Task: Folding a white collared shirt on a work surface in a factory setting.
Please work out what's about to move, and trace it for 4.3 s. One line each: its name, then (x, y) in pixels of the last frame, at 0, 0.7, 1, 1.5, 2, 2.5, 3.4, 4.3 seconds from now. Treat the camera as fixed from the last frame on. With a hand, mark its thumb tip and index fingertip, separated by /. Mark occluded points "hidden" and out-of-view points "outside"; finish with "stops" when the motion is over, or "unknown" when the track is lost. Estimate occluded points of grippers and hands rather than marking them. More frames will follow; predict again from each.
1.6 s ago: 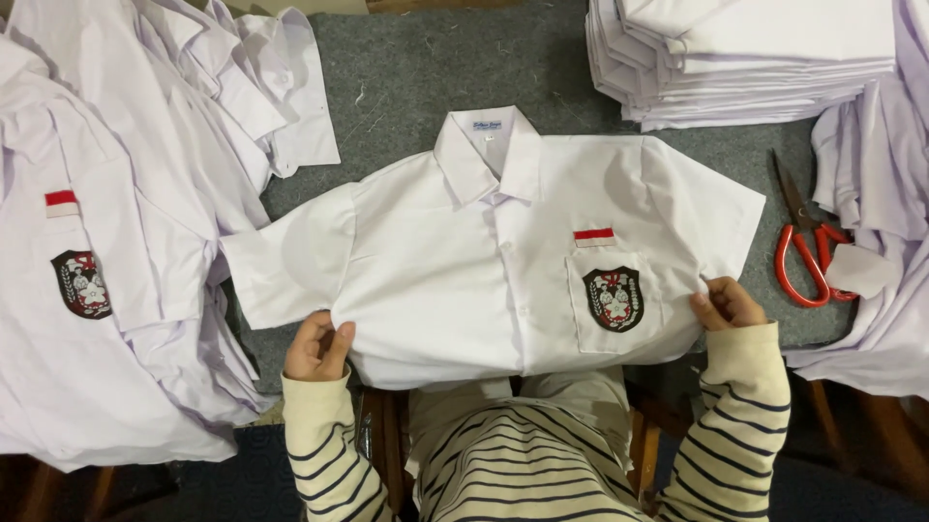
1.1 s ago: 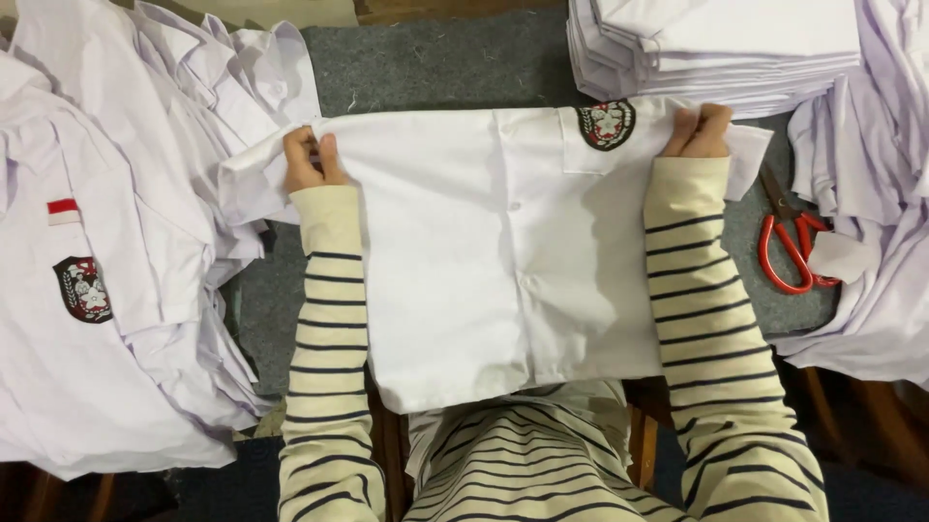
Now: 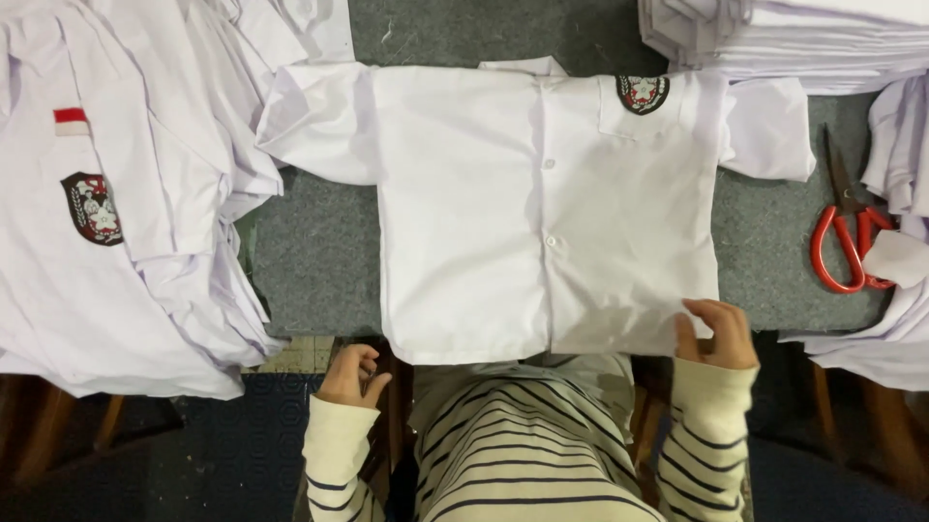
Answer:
left hand: (384, 375)/(373, 358) (380, 358)/(375, 354) (381, 358)/(382, 362) (440, 347)/(422, 347) (523, 337)/(504, 332) (522, 349)/(512, 333) (546, 348)/(526, 326) (530, 335)/(517, 320)
right hand: (682, 318)/(689, 305) (682, 346)/(718, 341) (715, 354)/(703, 343) (657, 342)/(661, 331) (587, 342)/(588, 344) (577, 357)/(566, 361) (610, 331)/(613, 338) (589, 351)/(598, 331)

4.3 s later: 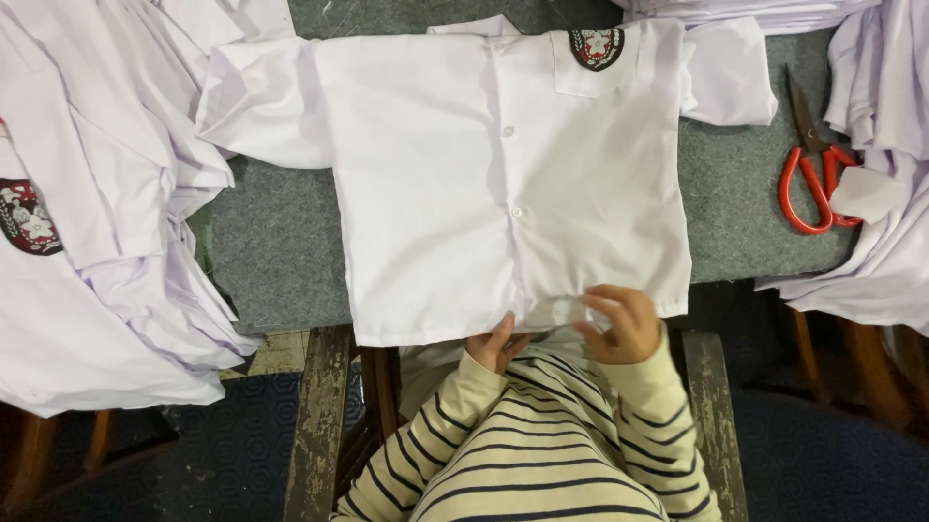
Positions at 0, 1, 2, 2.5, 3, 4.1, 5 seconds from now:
left hand: (514, 311)/(501, 298) (529, 315)/(501, 294) (528, 324)/(501, 307) (525, 326)/(499, 309) (529, 324)/(526, 322) (533, 320)/(512, 298) (418, 332)/(430, 335)
right hand: (573, 321)/(580, 300) (519, 293)/(518, 282) (522, 227)/(525, 231) (608, 222)/(607, 228) (855, 281)/(876, 276) (492, 291)/(502, 245) (672, 290)/(701, 274)

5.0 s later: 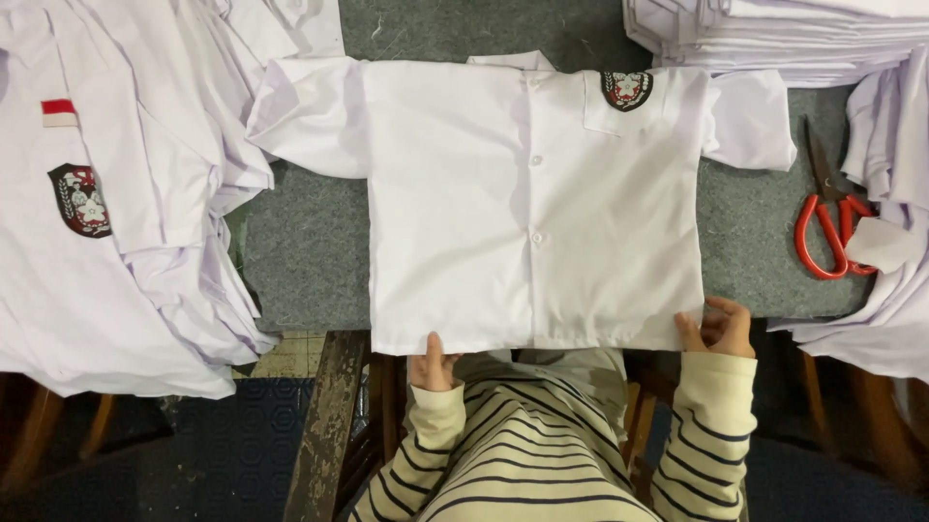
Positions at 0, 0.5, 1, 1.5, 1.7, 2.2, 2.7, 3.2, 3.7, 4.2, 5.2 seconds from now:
white collared short-sleeve shirt with pocket badge: (536, 200) (524, 211) (529, 246) (532, 254) (531, 255) (528, 269) (532, 269) (532, 269) (538, 273) stops
left hand: (431, 337)/(442, 342) (373, 354)/(348, 349) (365, 386)/(348, 362) (378, 391)/(361, 386) (375, 339)/(365, 338) (344, 340)/(336, 331) (309, 235)/(338, 241) (284, 282)/(264, 267) (286, 284)/(282, 300) (279, 300)/(235, 277) (448, 139)/(445, 127)
right hand: (683, 316)/(712, 303) (684, 331)/(701, 310) (689, 377)/(698, 352) (680, 380)/(691, 365) (683, 325)/(688, 324) (709, 323)/(707, 314) (772, 247)/(770, 252) (840, 276)/(840, 279) (789, 287)/(821, 274) (810, 273)/(846, 256) (594, 133)/(594, 112)

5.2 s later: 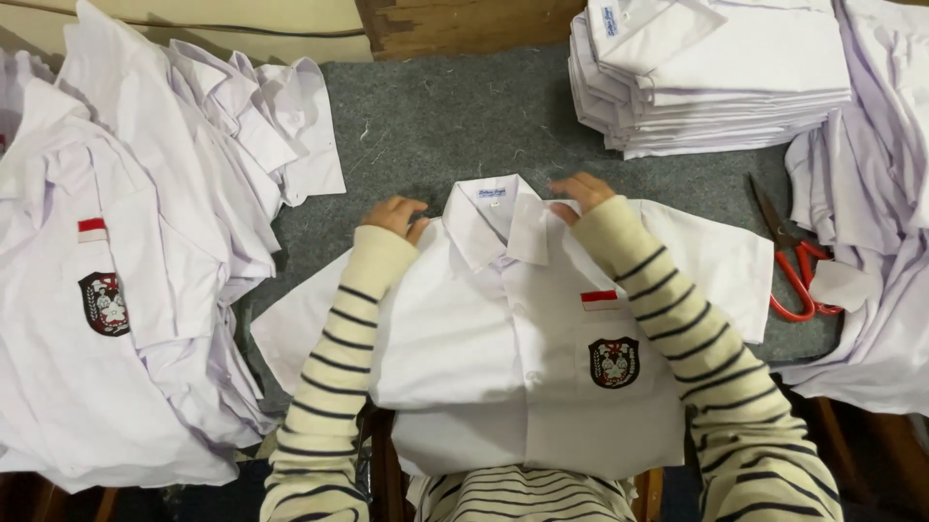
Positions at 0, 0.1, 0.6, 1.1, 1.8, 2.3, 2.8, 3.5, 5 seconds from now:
left hand: (427, 219)/(424, 208) (439, 224)/(435, 213) (442, 226)/(439, 213) (445, 218)/(442, 209) (439, 208)/(441, 204) (516, 191)/(500, 193) (520, 193)/(509, 192) (521, 191)/(514, 188) (494, 229)/(496, 187)
right hand: (553, 206)/(550, 189) (514, 204)/(513, 192) (457, 199)/(470, 194) (461, 197)/(473, 194) (460, 199)/(473, 195) (549, 204)/(548, 191) (543, 190)/(550, 194) (541, 191)/(551, 194) (511, 215)/(508, 178)

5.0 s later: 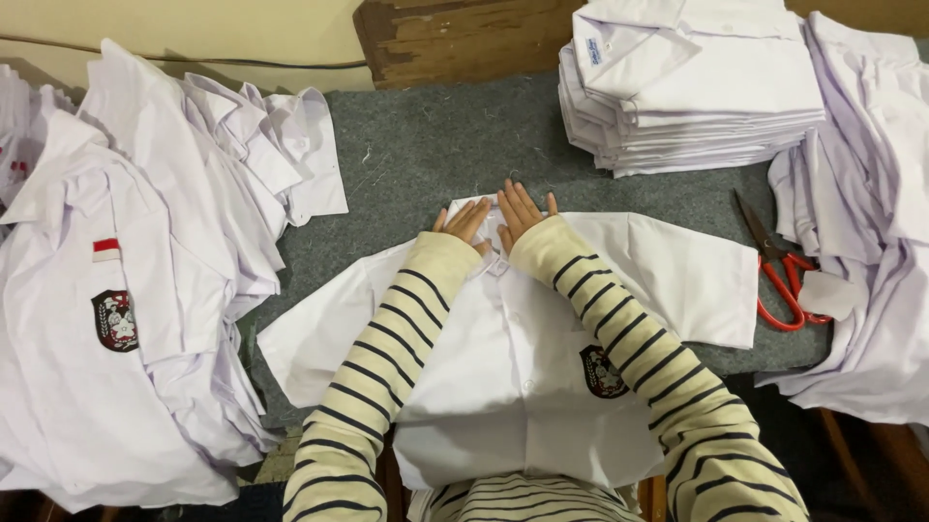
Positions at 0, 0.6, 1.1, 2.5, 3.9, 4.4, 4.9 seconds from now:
white collared short-sleeve shirt with pocket badge: (512, 348) (515, 340) (517, 334) (636, 180) (531, 242) (531, 245) (518, 261)
left hand: (489, 244)/(489, 204) (392, 254)/(383, 250) (367, 245)/(362, 228) unknown
right hand: (504, 229)/(500, 194) (602, 228)/(618, 212) (637, 198)/(659, 188) (666, 404)/(701, 395) (718, 325)/(726, 318) (752, 327)/(767, 342) (745, 350)/(755, 355)

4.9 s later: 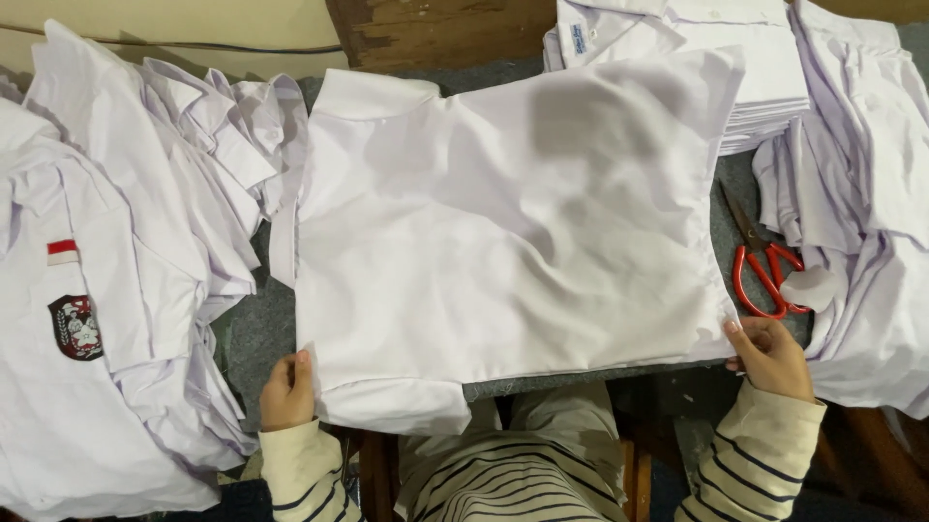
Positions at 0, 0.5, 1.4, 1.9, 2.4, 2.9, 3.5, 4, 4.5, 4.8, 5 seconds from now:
white collared short-sleeve shirt with pocket badge: (504, 239) (506, 256) (511, 251) (510, 255) (511, 253) (515, 256) (507, 270) (495, 273) (496, 273) (505, 270) (509, 269)
left hand: (303, 355)/(306, 364) (310, 361)/(304, 364) (308, 305)/(295, 312) (270, 229)/(263, 227) (301, 172)/(289, 169) (310, 165)/(305, 166) (326, 188)/(286, 151) (416, 269)/(400, 229) (397, 266)/(378, 228) (379, 244)/(359, 210) (371, 242)/(352, 209)
right hand: (727, 323)/(737, 328) (730, 334)/(743, 327) (696, 211)/(711, 210) (729, 159)/(728, 152) (703, 112)/(730, 96) (730, 104)/(737, 103) (711, 159)/(775, 126) (520, 275)/(521, 226) (645, 231)/(665, 201) (637, 225)/(658, 198) (635, 227)/(659, 198)

